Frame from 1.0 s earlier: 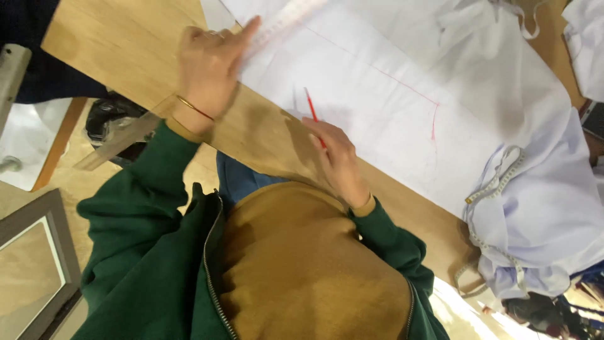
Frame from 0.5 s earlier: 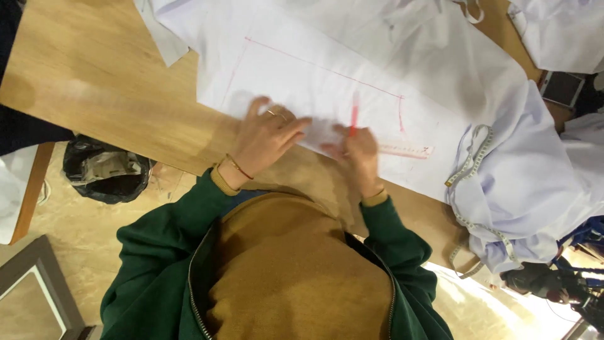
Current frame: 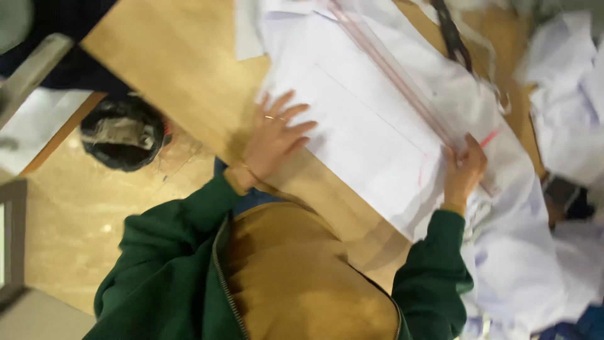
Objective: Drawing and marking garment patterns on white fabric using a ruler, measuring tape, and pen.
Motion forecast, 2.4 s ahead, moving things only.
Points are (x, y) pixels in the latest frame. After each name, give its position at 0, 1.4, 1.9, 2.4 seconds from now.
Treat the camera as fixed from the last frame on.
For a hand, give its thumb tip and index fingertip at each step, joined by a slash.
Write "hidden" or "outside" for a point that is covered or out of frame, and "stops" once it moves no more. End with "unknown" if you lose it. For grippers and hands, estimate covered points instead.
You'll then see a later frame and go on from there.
black tailor's scissors: (452, 38) (458, 39) (443, 19) (501, 81)
right hand: (447, 145)/(469, 137) (465, 56)/(465, 53) (440, 41)/(462, 26) (487, 88)/(514, 67)

